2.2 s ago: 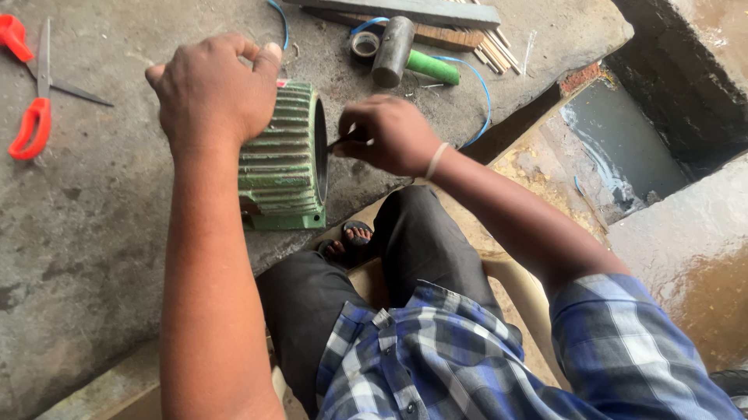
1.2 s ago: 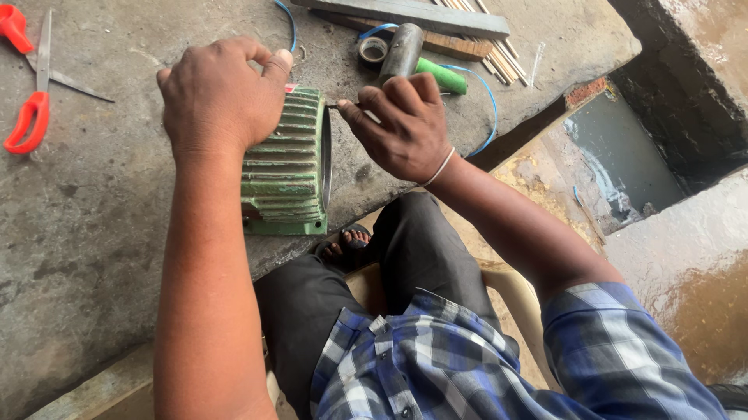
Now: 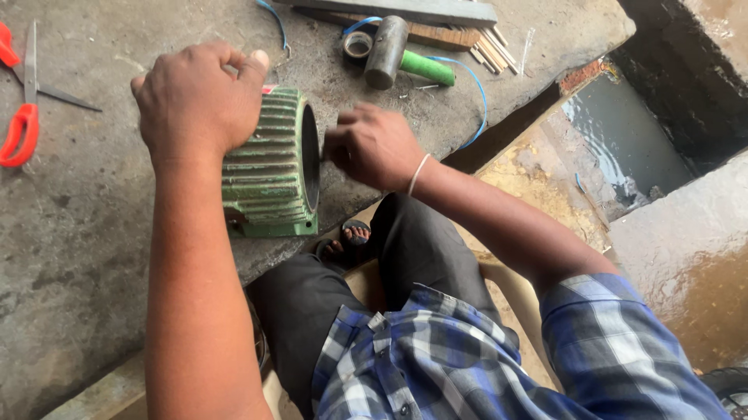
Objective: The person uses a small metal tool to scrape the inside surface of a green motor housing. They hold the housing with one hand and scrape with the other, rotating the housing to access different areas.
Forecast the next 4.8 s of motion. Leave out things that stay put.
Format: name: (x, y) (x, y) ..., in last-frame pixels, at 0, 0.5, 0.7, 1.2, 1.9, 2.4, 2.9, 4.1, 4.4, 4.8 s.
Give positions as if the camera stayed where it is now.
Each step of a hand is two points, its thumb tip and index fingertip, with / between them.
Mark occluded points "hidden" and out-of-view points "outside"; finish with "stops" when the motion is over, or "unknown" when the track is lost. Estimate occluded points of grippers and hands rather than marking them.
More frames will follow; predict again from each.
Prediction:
green finned motor housing: (250, 161) (252, 155) (247, 156) (247, 138) (257, 128) (254, 131) (251, 135) (257, 134) (258, 132) (263, 129)
small dark metal scraping blade: (327, 152) (332, 176) (331, 173) (322, 177) (325, 179) (337, 139) (327, 148) (316, 122) (321, 150) (323, 149)
left hand: (259, 56)/(243, 70) (264, 50)/(252, 70) (264, 45)/(253, 70) (260, 33)/(244, 49) (273, 38)/(256, 55) stops
right hand: (331, 161)/(334, 156) (343, 181)/(335, 173) (339, 185)/(330, 172) (335, 184)/(326, 170) (338, 185)/(332, 173) (349, 156)/(336, 134) (336, 163)/(330, 151) (334, 138)/(314, 118) (332, 148)/(317, 139) (331, 153)/(320, 144)

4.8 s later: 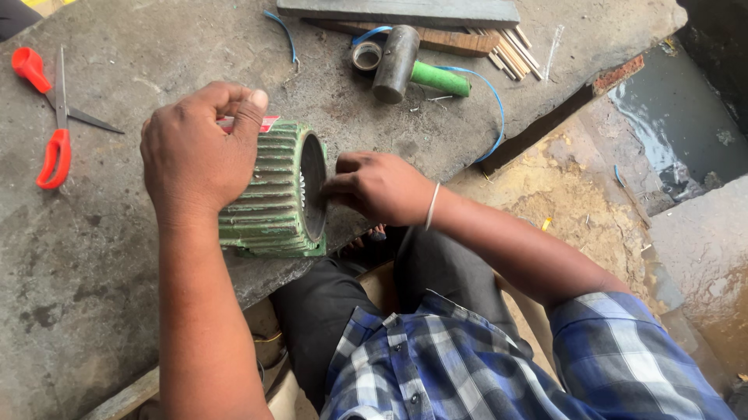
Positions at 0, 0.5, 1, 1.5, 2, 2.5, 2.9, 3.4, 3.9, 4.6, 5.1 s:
green finned motor housing: (259, 187) (263, 185) (263, 185) (264, 184) (266, 184) (269, 184) stops
small dark metal scraping blade: (327, 195) (338, 184) (334, 176) (341, 171) (339, 176) (337, 186) (340, 172) (328, 145) (338, 154) (343, 166) (341, 167)
left hand: (260, 96)/(249, 106) (265, 91)/(252, 101) (268, 95)/(255, 102) (268, 93)/(254, 101) (269, 95)/(255, 105) (269, 97)/(256, 104) (273, 94)/(260, 101) stops
right hand: (336, 199)/(324, 190) (354, 191)/(342, 174) (347, 187)/(335, 170) (340, 188)/(345, 175) (335, 185)/(350, 172) (336, 190)/(336, 172) (346, 183)/(340, 166) (346, 164)/(325, 144) (339, 171)/(345, 158) (341, 178)/(349, 168) (339, 176)/(346, 167)

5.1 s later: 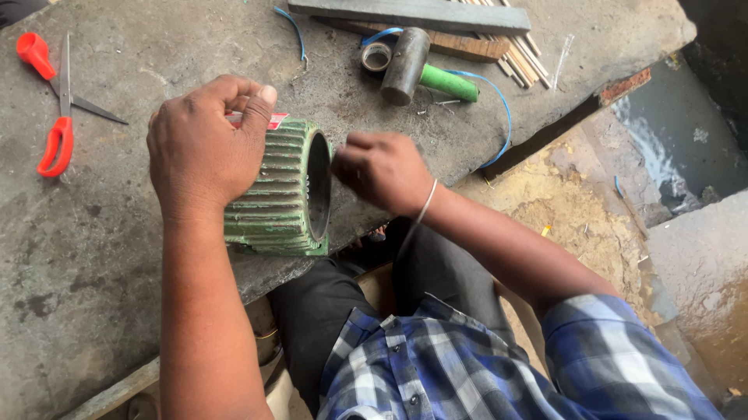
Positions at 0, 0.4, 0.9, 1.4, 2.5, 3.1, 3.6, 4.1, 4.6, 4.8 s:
small dark metal scraping blade: (338, 169) (334, 183) (331, 198) (334, 196) (340, 204) (346, 181) (346, 198) (345, 187) (347, 197) (349, 202)
right hand: (335, 178)/(343, 170) (336, 183)/(342, 174) (332, 197)/(341, 188) (331, 201)/(340, 191) (347, 207)/(345, 193) (355, 196)/(348, 181) (359, 201)/(348, 191) (358, 191)/(348, 176) (355, 213)/(348, 200) (356, 219)/(350, 207)

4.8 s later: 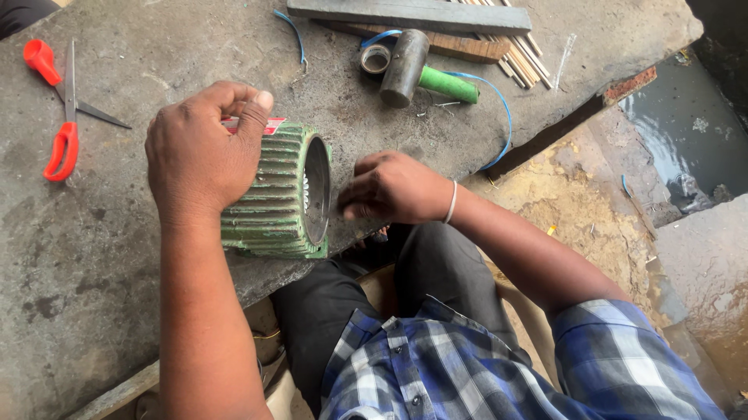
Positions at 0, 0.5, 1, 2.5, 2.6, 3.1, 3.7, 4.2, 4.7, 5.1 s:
green finned motor housing: (263, 188) (263, 188) (265, 187) (253, 188) (255, 183) (250, 115) (209, 164) (226, 217) (238, 194) (253, 189)
small dark metal scraping blade: (341, 207) (346, 187) (340, 192) (408, 170) (413, 167) (458, 152) (465, 147) (446, 160) (364, 159) (307, 149)
left hand: (268, 96)/(253, 102) (268, 94)/(255, 103) (268, 93)/(256, 103) (304, 189)/(275, 144) (300, 178)/(271, 137) outside/(169, 40) (97, 119)/(136, 154) (154, 281)/(192, 260) (193, 123)/(174, 98) (244, 99)/(234, 112)
right hand: (349, 224)/(342, 212) (353, 200)/(346, 188) (349, 213)/(339, 201) (404, 184)/(404, 162) (408, 177)/(410, 155) (468, 165)/(467, 140) (482, 160)/(478, 144) (460, 168)/(457, 156) (381, 167)/(380, 150) (330, 165)/(311, 149)

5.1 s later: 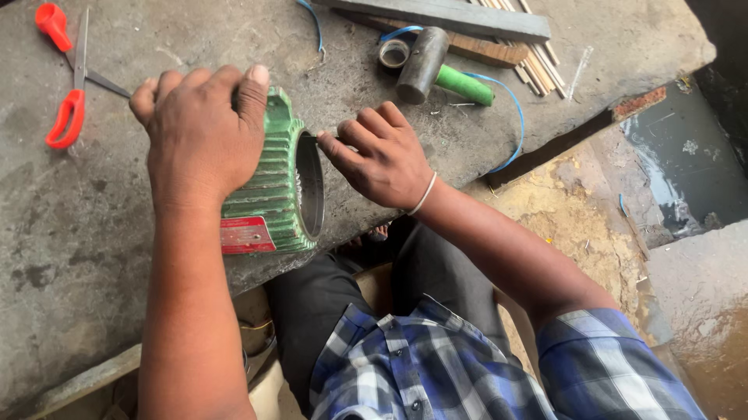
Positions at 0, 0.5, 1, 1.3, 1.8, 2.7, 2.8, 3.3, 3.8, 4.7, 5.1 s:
small dark metal scraping blade: (317, 138) (328, 167) (323, 173) (320, 177) (323, 170) (329, 166) (334, 181) (329, 178) (323, 177) (324, 199) (322, 210)
left hand: (256, 79)/(243, 94) (279, 64)/(264, 86) (277, 64)/(263, 97) (276, 66)/(259, 97) (272, 62)/(257, 107) (278, 63)/(263, 97) (279, 63)/(263, 99) (279, 62)/(263, 100) (278, 61)/(263, 93) (277, 61)/(261, 89) (278, 66)/(261, 101)
right hand: (339, 157)/(322, 138) (337, 172)/(337, 162) (328, 176)/(331, 167) (329, 185)/(327, 172) (332, 179)/(331, 172) (339, 186)/(335, 170) (345, 193)/(332, 168) (345, 185)/(332, 171) (332, 188)/(325, 177) (333, 203)/(322, 188) (331, 218)/(317, 204)

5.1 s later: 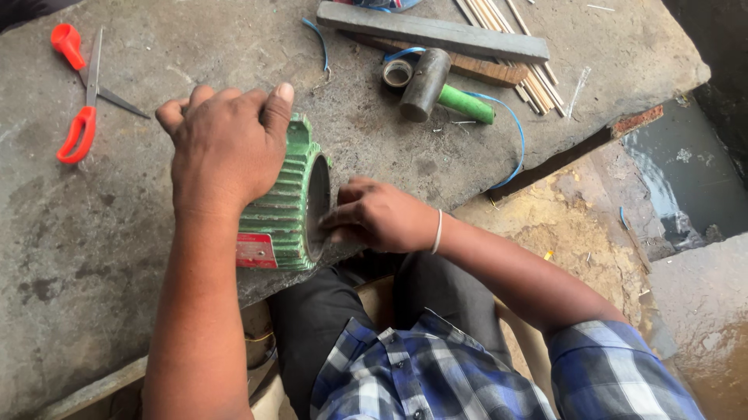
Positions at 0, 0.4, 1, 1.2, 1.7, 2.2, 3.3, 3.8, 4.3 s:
small dark metal scraping blade: (326, 229) (324, 198) (327, 195) (322, 220) (329, 188) (321, 217) (332, 174) stops
right hand: (335, 237)/(322, 222) (341, 208)/(321, 193) (335, 215)/(323, 202) (334, 225)/(320, 215) (341, 207)/(320, 199) (335, 221)/(319, 208) (357, 186)/(339, 170) (349, 192)/(332, 177) (352, 191)/(334, 177)

